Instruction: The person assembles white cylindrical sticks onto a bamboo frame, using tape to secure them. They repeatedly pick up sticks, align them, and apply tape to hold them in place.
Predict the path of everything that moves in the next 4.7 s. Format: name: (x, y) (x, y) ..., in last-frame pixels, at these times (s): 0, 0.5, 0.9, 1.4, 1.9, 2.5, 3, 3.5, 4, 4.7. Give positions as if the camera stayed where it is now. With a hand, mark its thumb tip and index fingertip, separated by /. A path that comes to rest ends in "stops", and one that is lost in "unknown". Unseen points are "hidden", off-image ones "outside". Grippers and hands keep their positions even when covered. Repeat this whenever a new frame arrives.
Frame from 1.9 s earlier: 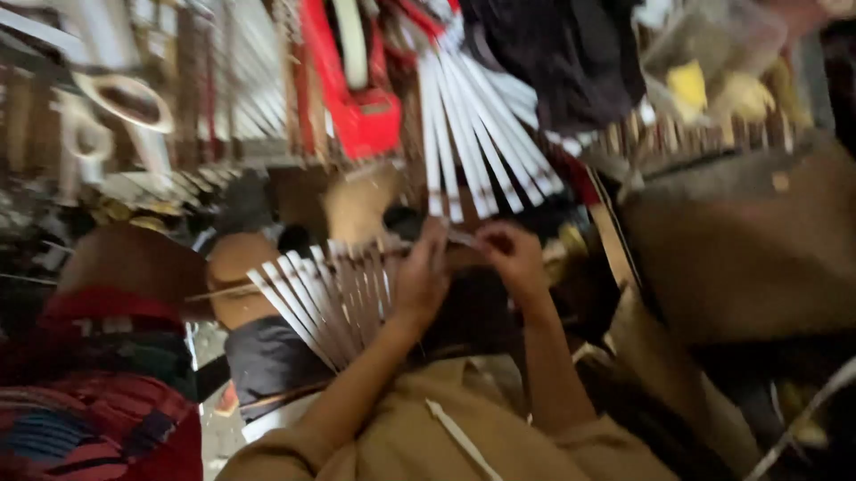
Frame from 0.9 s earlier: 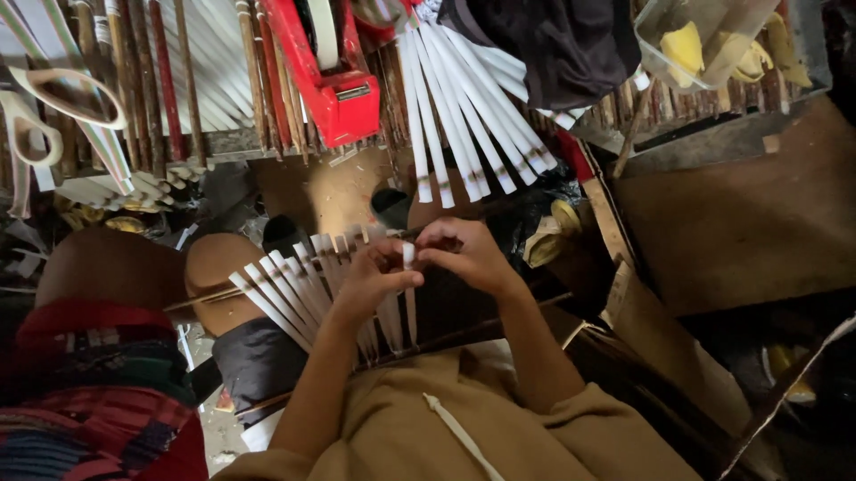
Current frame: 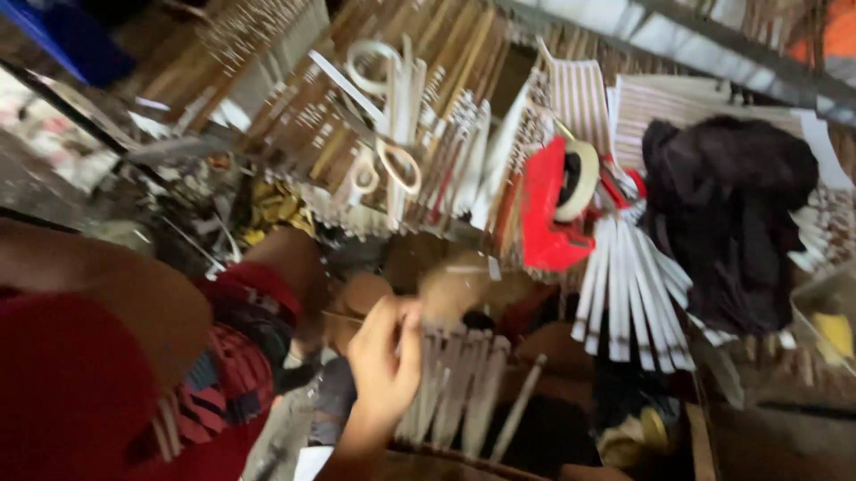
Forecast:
bamboo rod with white sticks: (442, 367) (442, 352) (531, 213) (526, 147) (535, 140) (490, 137) (480, 145) (479, 195) stops
bamboo rod with white sticks: hidden hidden (474, 358) (474, 355) (475, 354) (474, 357) (473, 355) (466, 355) (474, 347) (474, 399)
left hand: (408, 315)/(421, 318) (496, 387)/(501, 354) (434, 319)/(436, 321) (440, 319)/(446, 318) (442, 318)/(448, 320) (453, 321)/(452, 321) (452, 321)/(453, 321) (421, 340)/(411, 341) (429, 373)/(419, 365) (427, 350)/(423, 340)

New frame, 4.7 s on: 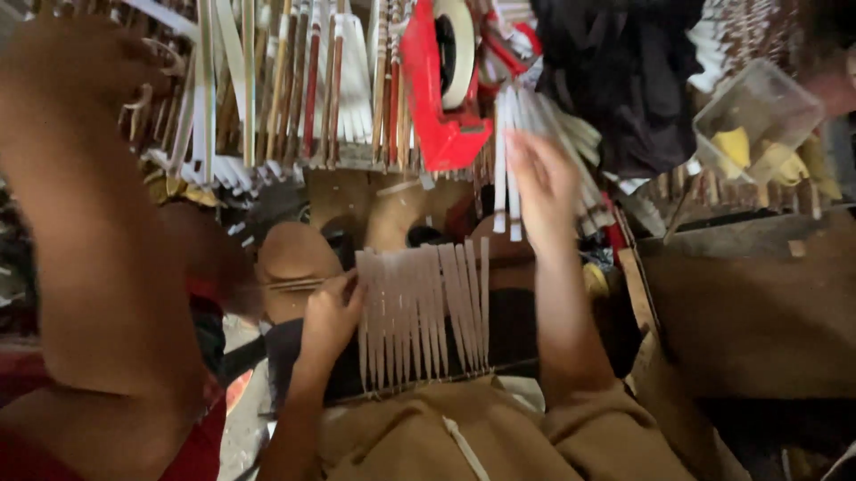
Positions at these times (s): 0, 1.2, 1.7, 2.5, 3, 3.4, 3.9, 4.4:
bamboo rod with white sticks: (423, 314) (426, 312) (404, 332) (421, 321) (422, 320) (419, 320) (420, 318) (415, 307)
left hand: (360, 284)/(355, 275) (353, 284)/(361, 272) (264, 265)/(282, 232) (357, 290)/(348, 280) (370, 295)/(354, 271) (376, 295)/(357, 277) (351, 304)/(351, 287) (254, 277)/(262, 250)
right hand: (504, 155)/(501, 148) (471, 118)/(530, 63) (337, 296)/(341, 314) (376, 258)/(381, 267) (375, 266)/(385, 262) (357, 286)/(370, 276) (346, 294)/(364, 291) (303, 308)/(297, 230)

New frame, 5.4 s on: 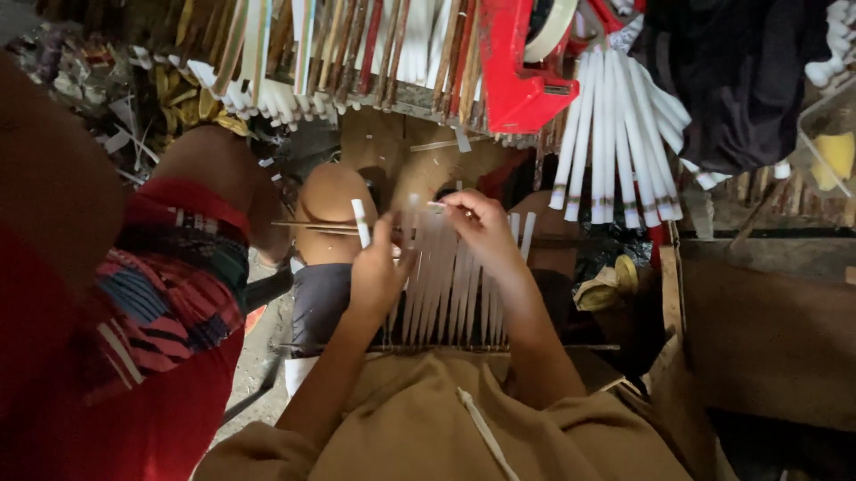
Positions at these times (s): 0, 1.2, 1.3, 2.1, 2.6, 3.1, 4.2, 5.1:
bamboo rod with white sticks: (448, 281) (459, 287) (459, 285) (467, 288) (461, 284) (460, 284) (485, 299) (485, 299)
red-handled scissors: (602, 16) (602, 16) (602, 16) (602, 16) (602, 16) (602, 16) (602, 16) (504, 242)
small striped paper label strip: hidden hidden hidden (394, 237) (394, 228) (390, 234) (380, 256) (369, 223)
left hand: (411, 253)/(396, 218) (402, 258)/(402, 239) (394, 254)/(407, 239) (398, 253)/(411, 241) (404, 244)/(406, 241) (403, 243)/(405, 242) (396, 258)/(407, 259) (386, 233)/(400, 221)
right hand: (444, 209)/(440, 204) (397, 248)/(401, 225) (392, 256)/(396, 218) (395, 242)/(396, 229) (401, 225)/(403, 230) (398, 224)/(391, 223) (572, 94)/(560, 109) (480, 265)/(494, 201)

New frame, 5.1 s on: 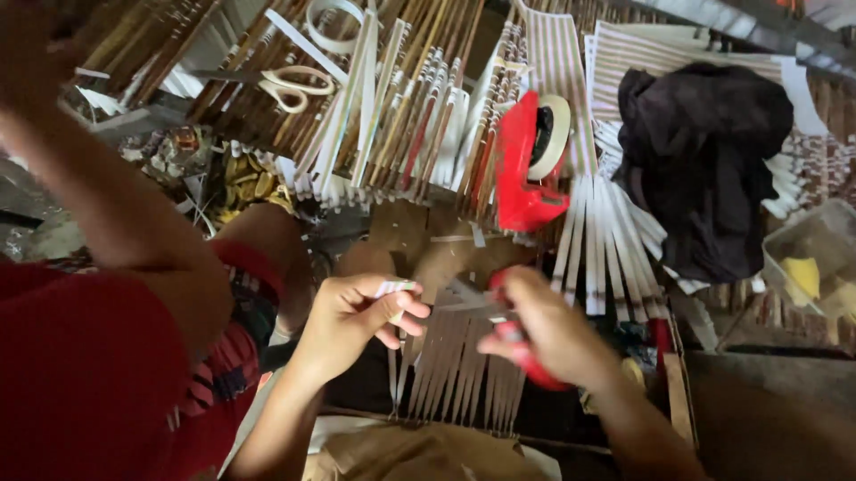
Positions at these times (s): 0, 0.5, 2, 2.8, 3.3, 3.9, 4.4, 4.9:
red-handled scissors: (506, 318) (463, 331) (599, 165) stops
small striped paper label strip: (396, 287) (398, 314) (413, 313) (358, 305) hidden hidden hidden hidden
left hand: (409, 296)/(420, 289) (396, 326)/(427, 336) (414, 318)/(429, 335) (372, 306)/(376, 301) (395, 307)/(377, 259) (341, 299)/(352, 292) (362, 268)/(383, 250) (370, 275)/(399, 260)
right hand: (484, 339)/(500, 285) (435, 367)/(470, 317) (599, 167)/(625, 134) (543, 218)/(545, 240) (397, 329)/(426, 265) (542, 174)/(607, 133) (440, 301)/(435, 293) (395, 313)/(414, 319)

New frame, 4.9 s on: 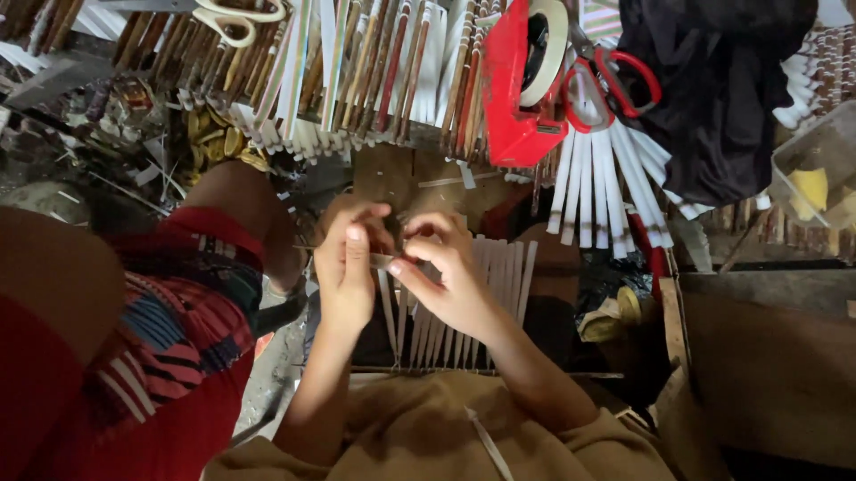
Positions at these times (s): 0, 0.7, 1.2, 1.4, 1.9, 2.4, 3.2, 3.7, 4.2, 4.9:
bamboo rod with white sticks: (461, 321) (462, 307) (458, 313) (464, 313) (460, 315) (482, 290) (454, 318) (461, 301) stops
left hand: (354, 224)/(386, 205) (428, 276)/(417, 235) (432, 267)/(424, 254) (429, 277)/(422, 259) (415, 280)/(424, 267) (369, 253)/(377, 221) (412, 279)/(420, 271) (429, 275)/(418, 239) (436, 268)/(434, 253) (432, 276)/(450, 264)
right hand: (387, 262)/(409, 267) (449, 244)/(462, 245) (428, 252)/(438, 248) (420, 262)/(436, 262) (418, 275)/(423, 264) (391, 278)/(391, 217) (451, 249)/(443, 251) (472, 247)/(471, 237) (435, 252)/(443, 242) (411, 285)/(417, 222)

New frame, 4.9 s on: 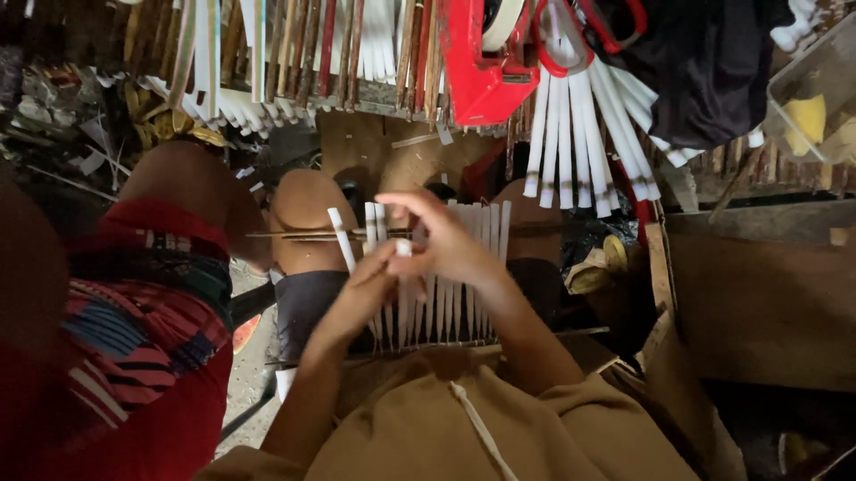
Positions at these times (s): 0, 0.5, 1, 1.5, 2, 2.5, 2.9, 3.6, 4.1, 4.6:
left hand: (405, 257)/(424, 242) (364, 244)/(347, 230) (356, 245)/(349, 234) (359, 242)/(352, 234) (305, 216)/(323, 195) (319, 225)/(347, 201) (393, 234)/(402, 228) (421, 249)/(419, 231) (417, 269)/(404, 249) (407, 276)/(419, 248)
right hand: (382, 272)/(382, 200) (499, 43)/(494, 64) (534, 73)/(548, 66) (515, 87)/(591, 27) (468, 180)/(472, 171) (353, 264)/(373, 268) (431, 222)/(436, 224) (427, 224)/(431, 222) (406, 249)/(422, 248) (377, 300)/(382, 194)

